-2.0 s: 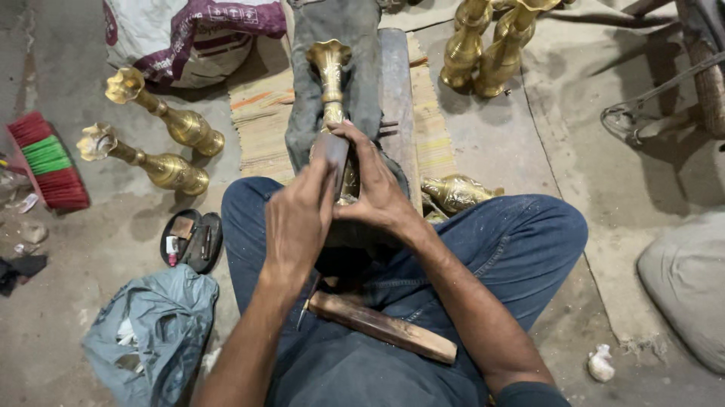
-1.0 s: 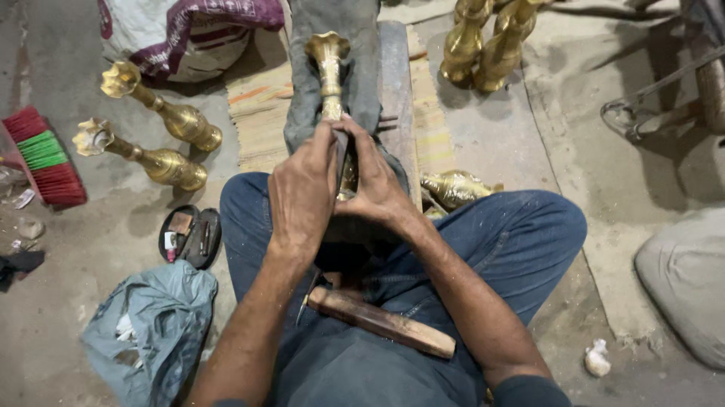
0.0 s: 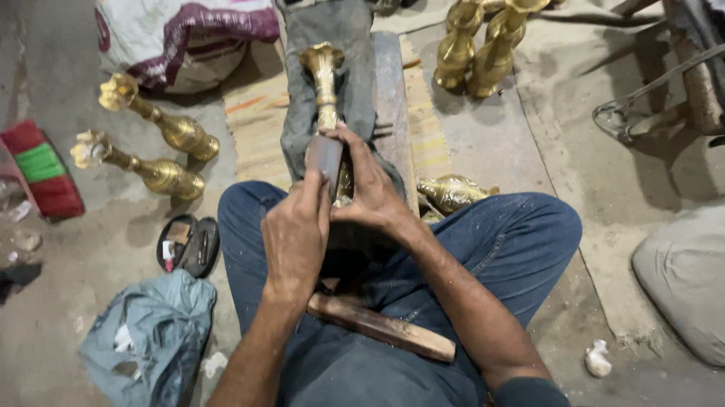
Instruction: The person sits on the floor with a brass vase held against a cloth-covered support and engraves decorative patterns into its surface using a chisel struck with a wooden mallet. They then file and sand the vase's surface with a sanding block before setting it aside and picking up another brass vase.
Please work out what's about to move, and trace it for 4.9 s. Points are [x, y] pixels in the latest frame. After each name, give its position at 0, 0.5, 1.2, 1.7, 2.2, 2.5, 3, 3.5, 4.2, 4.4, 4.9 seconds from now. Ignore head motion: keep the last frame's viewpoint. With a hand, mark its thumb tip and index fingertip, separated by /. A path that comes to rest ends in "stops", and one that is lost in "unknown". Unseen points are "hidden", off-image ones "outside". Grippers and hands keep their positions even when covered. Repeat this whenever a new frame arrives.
left hand: [329, 173]/[321, 162] [330, 165]/[321, 144] [328, 171]/[320, 160] [329, 166]/[322, 155] [327, 166]/[322, 149] [327, 163]/[319, 156] [329, 162]/[322, 146] [328, 172]/[320, 163] [327, 165]/[319, 157] [324, 174]/[318, 166] [330, 160]/[322, 153]

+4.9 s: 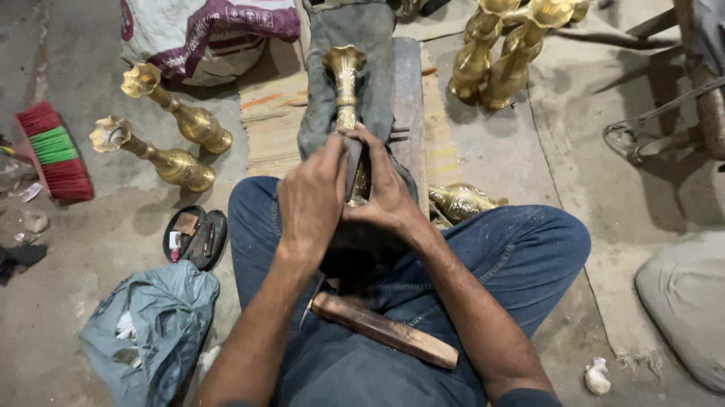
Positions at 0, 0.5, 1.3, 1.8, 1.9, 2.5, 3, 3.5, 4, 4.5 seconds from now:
left hand: [344, 161]/[336, 153] [342, 163]/[336, 148] [341, 164]/[336, 153] [339, 176]/[330, 165] [336, 175]/[332, 163] [341, 166]/[334, 154] [339, 175]/[333, 163] [342, 168]/[336, 157] [344, 156]/[338, 143] [353, 156]/[330, 141]

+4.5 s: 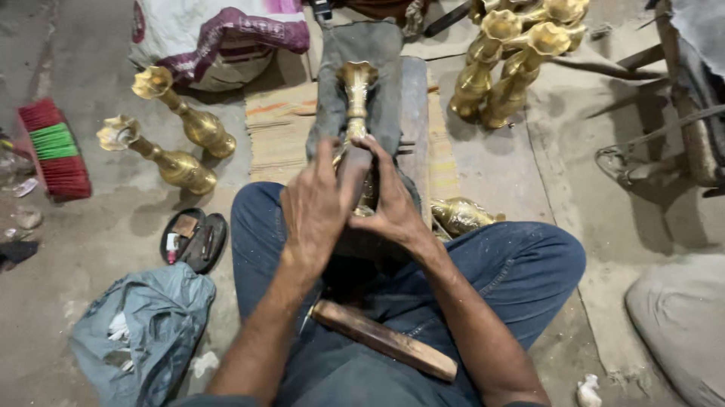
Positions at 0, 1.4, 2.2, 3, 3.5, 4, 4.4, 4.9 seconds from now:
gray sharpening stone block: [355, 173] hidden [266, 181] stops
wooden mallet stick: [385, 341] [385, 341] [385, 341] [388, 310] [420, 174] [406, 192] [392, 182] [425, 125]
brown-handled engraving chisel: [312, 310] hidden [351, 251] [324, 165] [326, 147] [327, 106] [322, 113] [321, 111]
engraved brass vase: [356, 130] [356, 130] [356, 130] [356, 130] [356, 130] [351, 146] [345, 145] [348, 152]
left hand: [357, 167]/[335, 151] [271, 179]/[260, 183] [354, 280]/[365, 269] [337, 175]/[335, 156] [337, 154]/[334, 138] [332, 106]/[333, 94] [333, 117]/[329, 104] [329, 111]/[326, 98]
right hand: [342, 218]/[366, 138] [311, 328]/[308, 315] [366, 297]/[359, 283] [387, 331]/[393, 307] [397, 189]/[412, 172] [375, 204]/[401, 183] [364, 211]/[408, 191] [403, 149]/[433, 134]

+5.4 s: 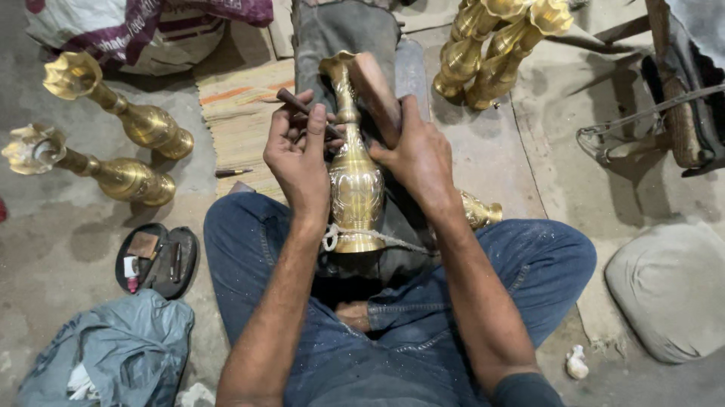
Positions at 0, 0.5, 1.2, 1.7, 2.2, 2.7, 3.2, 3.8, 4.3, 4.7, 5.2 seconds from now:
wooden mallet stick: [385, 113] [406, 98] [383, 79] [399, 66] [394, 94] [392, 95] [393, 94] [392, 92] [400, 61] [435, 48] [398, 67]
brown-handled engraving chisel: [308, 113] [357, 126] [358, 132] [358, 131] [357, 132] [358, 132] [358, 132] [359, 131] [351, 130] stops
left hand: [319, 112]/[312, 96] [363, 141]/[361, 123] [366, 149]/[359, 137] [367, 152]/[363, 130] [365, 148]/[363, 129] [365, 150]/[364, 129] [366, 148]/[364, 129] [367, 147]/[365, 128] [358, 145]/[362, 122] [359, 147]/[365, 125] [361, 146]/[366, 126]
right hand: [371, 146]/[404, 110] [409, 140]/[423, 97] [406, 115]/[397, 66] [410, 97]/[419, 77] [417, 114]/[417, 87] [412, 116]/[411, 80] [416, 112]/[410, 95] [410, 120]/[413, 94] [404, 102]/[415, 82] [411, 93]/[425, 88] [408, 105]/[412, 75]

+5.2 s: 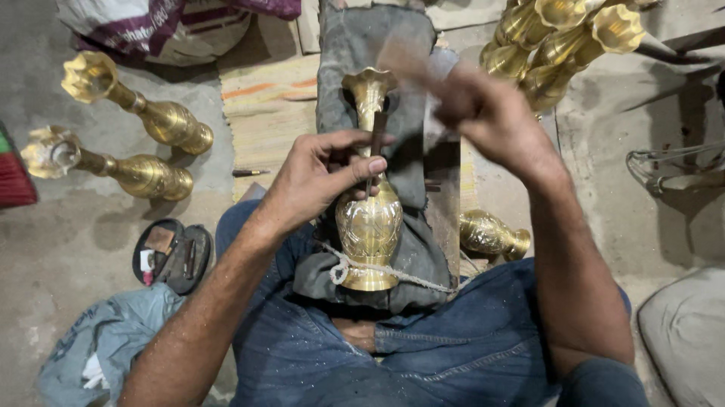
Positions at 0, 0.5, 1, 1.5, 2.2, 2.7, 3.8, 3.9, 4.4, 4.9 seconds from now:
wooden mallet stick: [431, 79] [429, 87] [448, 70] [415, 107] [400, 183] [412, 199] [405, 127] [405, 146] [386, 174] [354, 185]
brown-handled engraving chisel: [375, 147] [375, 147] [376, 147] [371, 149] [309, 184] [335, 198] [317, 184] [296, 169] [305, 129] [327, 123]
engraved brass vase: [368, 203] [368, 203] [368, 203] [368, 203] [365, 200] [369, 197] [370, 194] [369, 193] [359, 201] [375, 223]
left hand: [381, 167]/[389, 142] [378, 167]/[386, 143] [378, 165]/[390, 142] [373, 166]/[384, 142] [324, 191]/[323, 176] [339, 211]/[331, 193] [341, 188]/[326, 161] [304, 168]/[299, 143] [311, 129]/[312, 114] [339, 124]/[333, 113]
right hand: [438, 120]/[446, 87] [444, 124]/[450, 98] [439, 127]/[448, 108] [435, 135]/[441, 105] [390, 223]/[422, 183] [393, 229]/[415, 196] [399, 174]/[422, 138] [395, 192]/[419, 172] [370, 216]/[403, 186] [360, 231]/[390, 192]

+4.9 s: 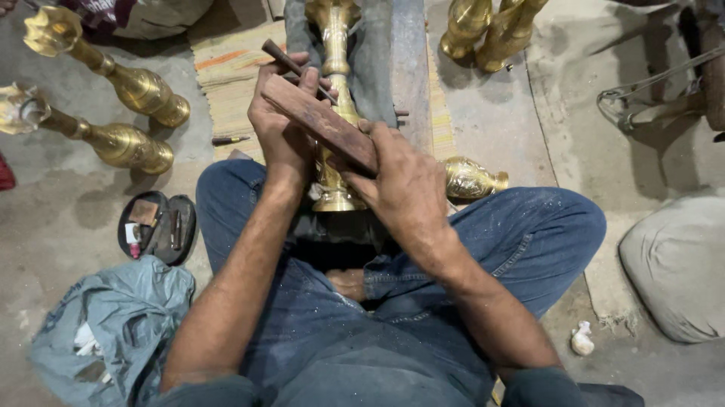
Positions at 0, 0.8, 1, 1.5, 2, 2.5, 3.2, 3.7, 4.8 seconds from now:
wooden mallet stick: [331, 130] [391, 68] [391, 60] [403, 77] [406, 69] [431, 48] [401, 67] [414, 54] [438, 57]
brown-handled engraving chisel: [298, 70] [354, 113] [351, 108] stops
left hand: [310, 70]/[304, 60] [361, 138]/[359, 104] [356, 136]/[354, 104] [357, 138]/[356, 107] [363, 136]/[364, 105] [362, 136]/[359, 102] [360, 134]/[360, 98] [358, 134]/[359, 104] [359, 138]/[356, 104]
right hand: [341, 177]/[366, 135] [413, 90]/[418, 60] [412, 84]/[422, 54] [443, 85]/[451, 56] [438, 84]/[450, 59] [448, 78]/[450, 55] [436, 83]/[447, 51] [432, 84]/[447, 60] [435, 88]/[442, 63]

